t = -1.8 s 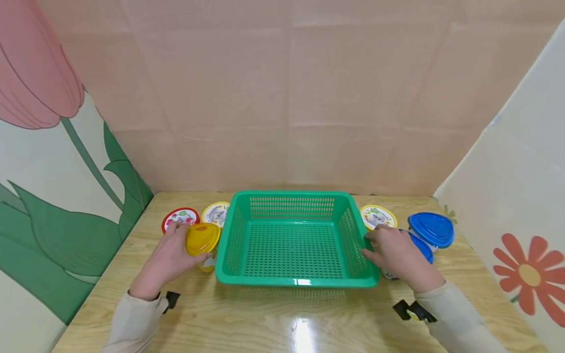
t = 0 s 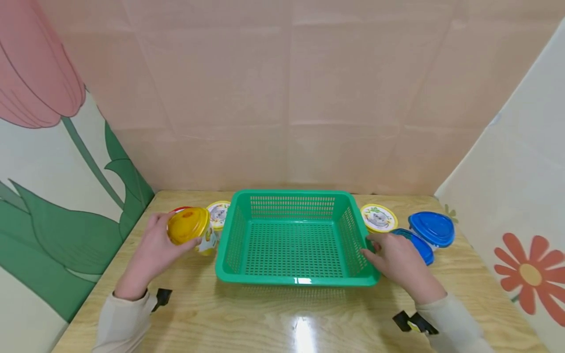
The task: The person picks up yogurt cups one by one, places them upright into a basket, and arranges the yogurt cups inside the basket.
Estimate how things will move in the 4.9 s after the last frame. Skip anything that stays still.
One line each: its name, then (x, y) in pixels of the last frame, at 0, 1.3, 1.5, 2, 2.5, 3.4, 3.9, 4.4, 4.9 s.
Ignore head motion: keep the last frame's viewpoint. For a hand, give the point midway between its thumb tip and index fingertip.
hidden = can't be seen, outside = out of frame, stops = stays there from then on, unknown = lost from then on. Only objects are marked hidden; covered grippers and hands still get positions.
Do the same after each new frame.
yogurt cup with yellow triangular lid: (193, 230) (196, 220) (200, 218) (218, 213) (235, 208) (247, 206) (252, 209) (254, 214) (254, 215)
left hand: (197, 226) (202, 217) (206, 215) (225, 209) (242, 203) (253, 201) (257, 202) (259, 207) (260, 207)

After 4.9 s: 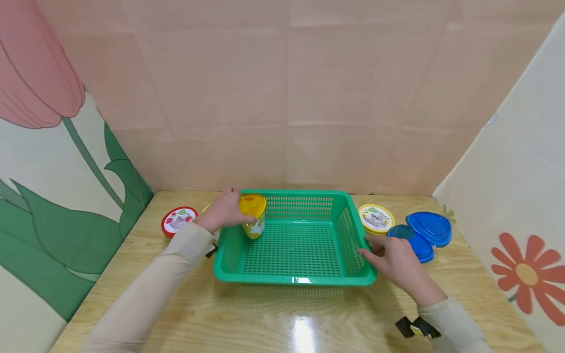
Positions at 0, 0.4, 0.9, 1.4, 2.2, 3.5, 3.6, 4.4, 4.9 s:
left hand: (258, 207) (259, 208) (262, 214) (261, 214) (260, 211) (256, 208) (256, 208) (252, 206) (235, 201)

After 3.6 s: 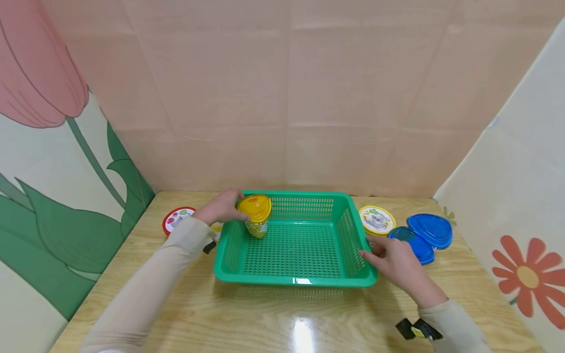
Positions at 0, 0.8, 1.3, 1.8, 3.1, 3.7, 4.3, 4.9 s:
white yogurt cup with red-rimmed lid: (177, 220) (177, 220) (177, 220) (177, 220) (177, 220) (177, 220) (187, 226) (190, 226)
left hand: (257, 208) (253, 207) (236, 201) (205, 208) (188, 221) (190, 221) stops

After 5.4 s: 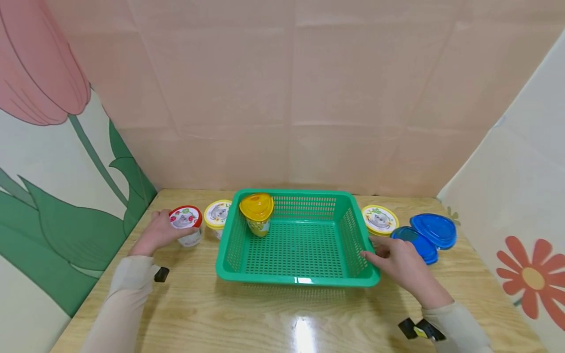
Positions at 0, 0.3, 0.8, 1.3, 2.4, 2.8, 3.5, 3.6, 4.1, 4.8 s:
white yogurt cup with red-rimmed lid: (186, 225) (186, 225) (184, 227) (183, 227) (184, 225) (185, 223) (190, 218) (190, 217) (195, 215) (207, 214)
left hand: (194, 222) (193, 222) (191, 224) (190, 224) (191, 223) (193, 221) (197, 216) (198, 215) (203, 213) (219, 214)

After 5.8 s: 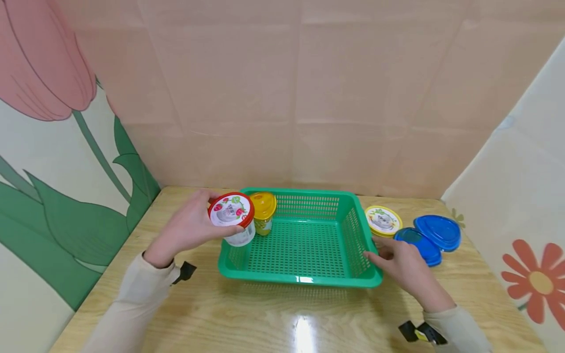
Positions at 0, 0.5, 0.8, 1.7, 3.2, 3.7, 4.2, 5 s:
white yogurt cup with red-rimmed lid: (234, 218) (243, 223) (246, 225) (249, 232) (255, 241) (257, 245) stops
left hand: (242, 214) (252, 220) (255, 222) (259, 228) (262, 241) (263, 245) stops

